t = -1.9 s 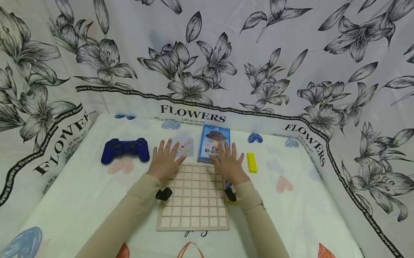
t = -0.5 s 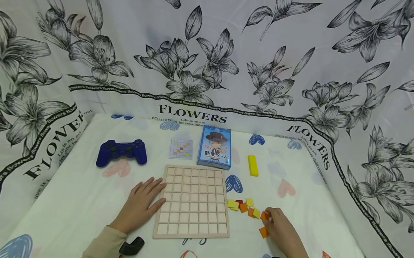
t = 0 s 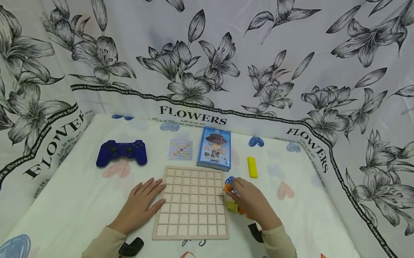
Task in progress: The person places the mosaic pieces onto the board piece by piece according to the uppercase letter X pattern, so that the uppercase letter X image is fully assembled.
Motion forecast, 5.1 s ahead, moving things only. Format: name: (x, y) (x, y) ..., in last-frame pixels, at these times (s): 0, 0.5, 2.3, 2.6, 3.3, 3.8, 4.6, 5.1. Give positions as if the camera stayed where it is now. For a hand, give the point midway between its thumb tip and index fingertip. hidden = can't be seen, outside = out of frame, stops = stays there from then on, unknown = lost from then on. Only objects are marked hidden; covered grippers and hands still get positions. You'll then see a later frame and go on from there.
orange square tile: (228, 187) (179, 178) stops
orange square tile: (263, 234) (263, 234) (262, 234) (262, 234) (241, 208) (212, 183) stops
right hand: (224, 195) (174, 182) (256, 237) (257, 241) (238, 216) (209, 190) (206, 188) (212, 190)

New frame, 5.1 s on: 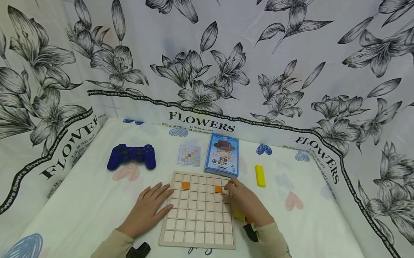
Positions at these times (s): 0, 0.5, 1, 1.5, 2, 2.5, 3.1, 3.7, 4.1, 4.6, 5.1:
yellow square tile: hidden (263, 223) (263, 226) (263, 224) (249, 209) (217, 193) (195, 195) stops
right hand: (219, 197) (254, 225) (259, 232) (259, 229) (243, 213) (214, 199) (189, 198) (186, 197) (195, 199) (242, 211) (251, 218)

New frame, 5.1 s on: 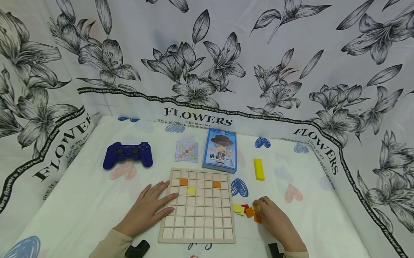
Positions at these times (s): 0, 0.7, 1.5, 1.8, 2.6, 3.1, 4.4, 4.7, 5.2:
yellow square tile: (256, 207) (247, 196) (209, 191) stops
orange square tile: (257, 218) (257, 218) hidden hidden hidden hidden (232, 199) (214, 196) (201, 198)
right hand: (250, 213) (241, 200) (205, 193) (203, 194) (203, 195) (238, 200) (229, 202) (211, 197) (197, 200)

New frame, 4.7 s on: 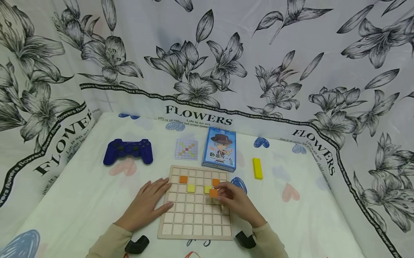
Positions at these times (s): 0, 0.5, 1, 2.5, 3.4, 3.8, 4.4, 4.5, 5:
orange square tile: (213, 193) (201, 195) stops
orange square tile: (248, 210) (248, 210) (248, 210) (248, 210) (228, 203) (197, 205) (190, 208) stops
right hand: (211, 195) (197, 198) (196, 200) (244, 212) (225, 204) (195, 205) (187, 207) stops

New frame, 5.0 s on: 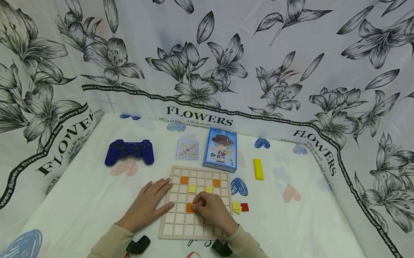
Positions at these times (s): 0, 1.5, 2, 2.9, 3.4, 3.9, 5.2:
red square tile: (245, 207) (245, 206) (247, 207) (215, 206) (209, 208) stops
right hand: (188, 208) (242, 209) (246, 207) (213, 206) (206, 207) (206, 208) (233, 207)

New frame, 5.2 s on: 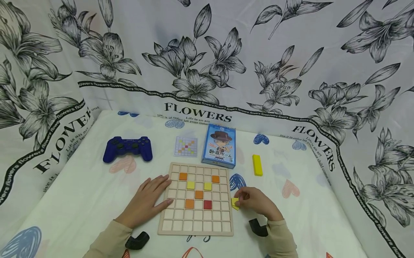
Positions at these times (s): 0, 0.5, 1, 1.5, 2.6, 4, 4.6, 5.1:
yellow square tile: (235, 202) (230, 197) (202, 208) (181, 210) (178, 214) stops
right hand: (232, 203) (228, 196) (199, 206) (177, 209) (174, 212) (234, 208) (228, 205) unknown

